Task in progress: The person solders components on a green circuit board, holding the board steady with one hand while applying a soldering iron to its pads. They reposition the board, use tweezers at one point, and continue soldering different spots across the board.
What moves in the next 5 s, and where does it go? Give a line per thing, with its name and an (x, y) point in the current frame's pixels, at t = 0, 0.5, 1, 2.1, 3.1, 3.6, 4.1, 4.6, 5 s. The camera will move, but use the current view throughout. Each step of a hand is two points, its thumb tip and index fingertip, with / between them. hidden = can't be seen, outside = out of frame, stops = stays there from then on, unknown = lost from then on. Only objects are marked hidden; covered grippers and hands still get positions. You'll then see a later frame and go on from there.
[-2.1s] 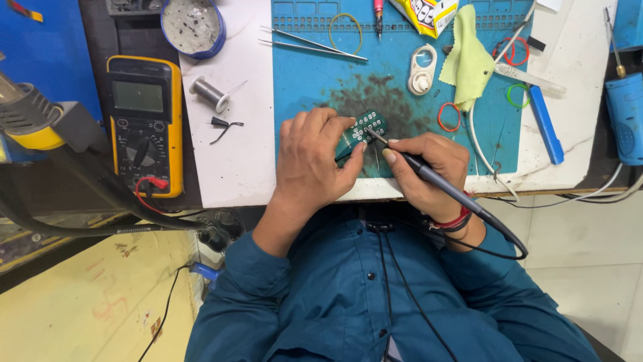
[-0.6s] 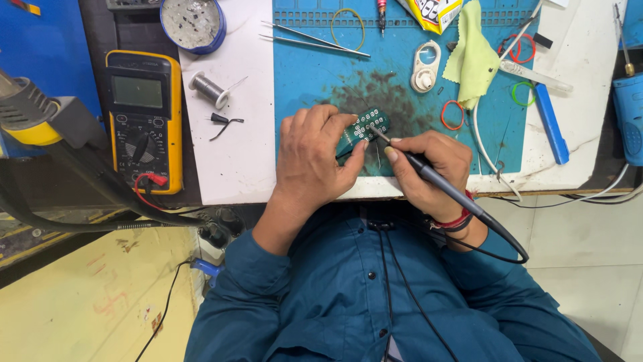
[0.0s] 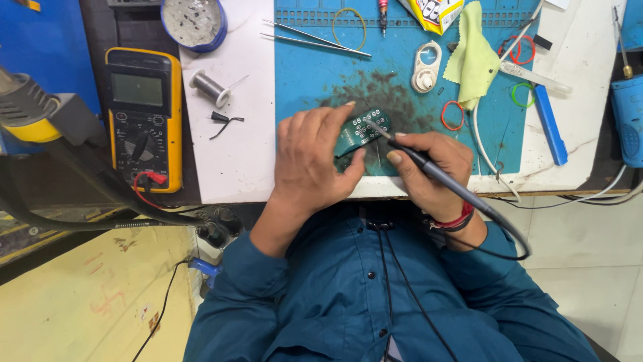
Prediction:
gray corded soldering iron: (438, 175) (441, 196) (445, 202) (451, 200) (452, 202) (447, 205) stops
left hand: (359, 152)/(350, 102) (353, 158)/(348, 114) (356, 160)/(351, 125) stops
right hand: (391, 151)/(400, 138) (390, 162)/(397, 154) (391, 167)/(401, 158) (396, 161)/(407, 151) (395, 164)/(407, 155) (390, 167)/(401, 156) stops

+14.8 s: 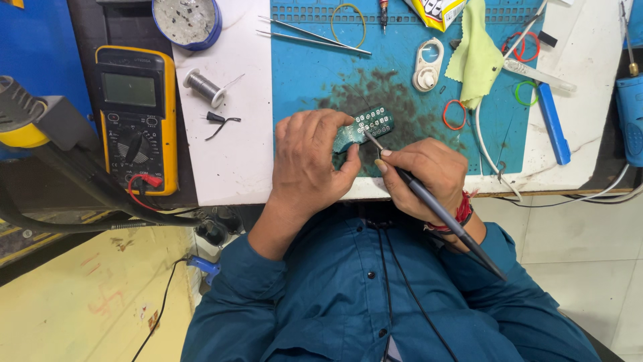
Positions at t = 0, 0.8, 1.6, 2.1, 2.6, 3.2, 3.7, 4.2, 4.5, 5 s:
green circuit board: (363, 128) (359, 126) (359, 110) stops
gray corded soldering iron: (428, 199) (430, 191) (442, 166) stops
left hand: (353, 148)/(347, 120) (352, 145)/(345, 116) (346, 129)/(343, 97) (347, 130)/(343, 96) stops
right hand: (381, 161)/(387, 155) (384, 151)/(395, 142) (398, 130)/(409, 117) (400, 132)/(408, 119) (395, 133)/(401, 126) stops

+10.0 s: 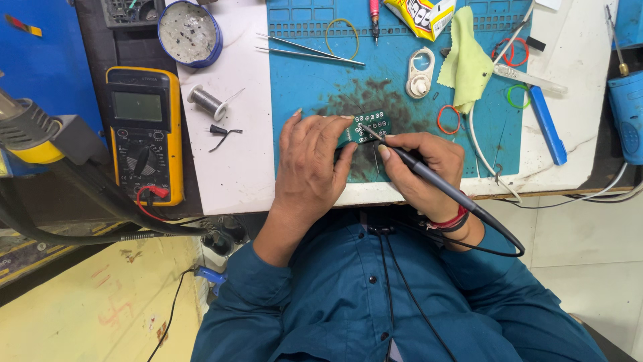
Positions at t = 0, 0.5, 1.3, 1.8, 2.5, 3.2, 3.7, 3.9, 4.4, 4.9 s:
left hand: (352, 147)/(348, 118) (352, 147)/(348, 118) (352, 148)/(348, 119) (352, 148)/(348, 119) (356, 157)/(360, 140) stops

